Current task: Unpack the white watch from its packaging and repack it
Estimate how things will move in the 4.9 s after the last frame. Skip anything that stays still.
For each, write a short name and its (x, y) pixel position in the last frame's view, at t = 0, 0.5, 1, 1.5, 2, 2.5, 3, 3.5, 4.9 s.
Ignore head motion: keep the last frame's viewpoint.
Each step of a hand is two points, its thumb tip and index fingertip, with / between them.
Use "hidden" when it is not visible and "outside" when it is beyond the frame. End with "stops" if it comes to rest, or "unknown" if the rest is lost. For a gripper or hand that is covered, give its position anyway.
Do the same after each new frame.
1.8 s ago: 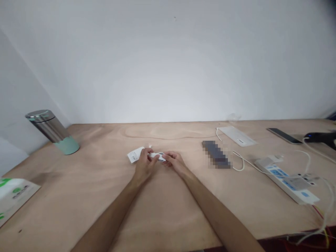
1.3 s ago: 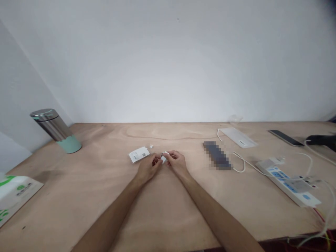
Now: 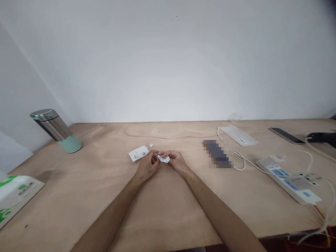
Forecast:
white wristwatch: (164, 159) (167, 149) (163, 149) (163, 153) (164, 153) (165, 154) (164, 154) (163, 155) (166, 151)
left hand: (161, 159)/(160, 153) (162, 160)/(161, 157) (158, 156)/(155, 151) (157, 157)/(157, 149) (158, 156)/(158, 156) (164, 162)/(163, 158) (164, 161)/(163, 161) (163, 162)/(160, 161) (163, 161)/(164, 152)
right hand: (164, 159)/(163, 158) (166, 153)/(166, 149) (167, 151)/(165, 151) (166, 155)/(162, 153) (167, 153)/(164, 149) (168, 151)/(164, 152) (168, 149)/(165, 158) (164, 156)/(162, 154) (166, 154)/(168, 151)

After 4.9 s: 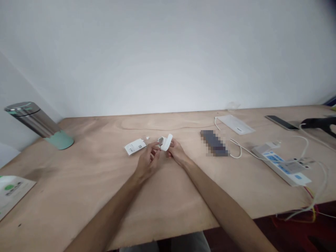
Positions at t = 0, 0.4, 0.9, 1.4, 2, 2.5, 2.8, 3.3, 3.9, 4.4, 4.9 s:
left hand: (159, 153)/(160, 144) (162, 151)/(155, 139) (162, 151)/(157, 140) (162, 151)/(157, 140) (162, 154)/(158, 140) (161, 155)/(158, 139) (162, 154)/(158, 139) (162, 155)/(158, 139) (162, 154)/(157, 139) (163, 157)/(159, 140) (159, 150)/(156, 143)

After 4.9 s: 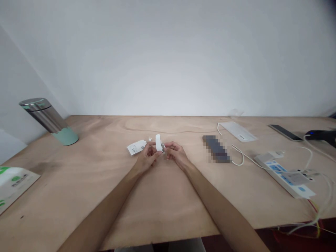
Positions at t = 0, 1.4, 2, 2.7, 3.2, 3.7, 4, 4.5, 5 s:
white wristwatch: (160, 145) (162, 151) (165, 151) (163, 149) (159, 148) stops
left hand: (161, 152)/(158, 145) (163, 157)/(160, 150) (164, 159)/(165, 147) (164, 153)/(159, 144) (159, 148)/(157, 151) (155, 144)/(155, 146) (156, 146)/(153, 144) (159, 150)/(154, 146) (159, 154)/(156, 144)
right hand: (165, 149)/(165, 147) (163, 147)/(163, 150) (166, 149)/(164, 146) (166, 148)/(165, 147) (161, 151)/(161, 149) stops

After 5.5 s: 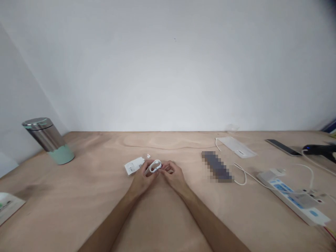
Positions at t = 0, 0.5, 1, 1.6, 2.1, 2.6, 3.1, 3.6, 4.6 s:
white wristwatch: (155, 166) (156, 169) (158, 170) (159, 166) (157, 167) (160, 168) (165, 168) (165, 167) (162, 169)
clear plastic pouch with white label card: (135, 165) (135, 165) (135, 165) (135, 165) (135, 165) (135, 165) (141, 166) (153, 172) (153, 172)
left hand: (158, 171)/(158, 163) (160, 172)/(161, 163) (160, 172)/(156, 162) (157, 169)/(156, 163) (156, 167)/(155, 163) (153, 166)/(151, 163) (147, 167)/(140, 164) (156, 177)/(152, 170) (156, 177)/(151, 170)
right hand: (159, 170)/(162, 168) (159, 170)/(161, 164) (161, 169)/(163, 165) (164, 164)/(163, 162) (163, 164)/(166, 167) (162, 166)/(166, 164) (166, 164)/(165, 159) (165, 163)/(169, 158) (170, 168)/(165, 166)

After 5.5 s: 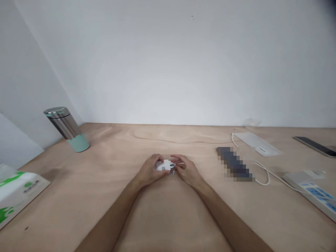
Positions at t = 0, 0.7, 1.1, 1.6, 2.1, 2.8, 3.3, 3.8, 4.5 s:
left hand: (168, 171)/(164, 163) (171, 171)/(166, 165) (173, 170)/(171, 167) (173, 171)/(170, 169) (172, 173)/(172, 167) (169, 171)/(171, 165) (163, 170)/(165, 162) (169, 164)/(163, 153) (169, 170)/(166, 163)

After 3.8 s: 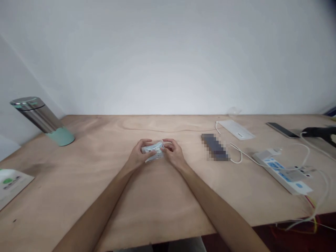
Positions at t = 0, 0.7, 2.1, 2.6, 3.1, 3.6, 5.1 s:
white wristwatch: (158, 149) (156, 156) (158, 153) (156, 154) (156, 152) hidden hidden
clear plastic pouch with white label card: (153, 150) (153, 159) (156, 154) (153, 157) (153, 154) (154, 149) (160, 151)
left hand: (156, 151)/(152, 142) (156, 157)/(154, 151) (156, 163)/(158, 154) (149, 165)/(156, 151) (149, 159)/(153, 151) (149, 150)/(147, 145) (154, 155)/(153, 147)

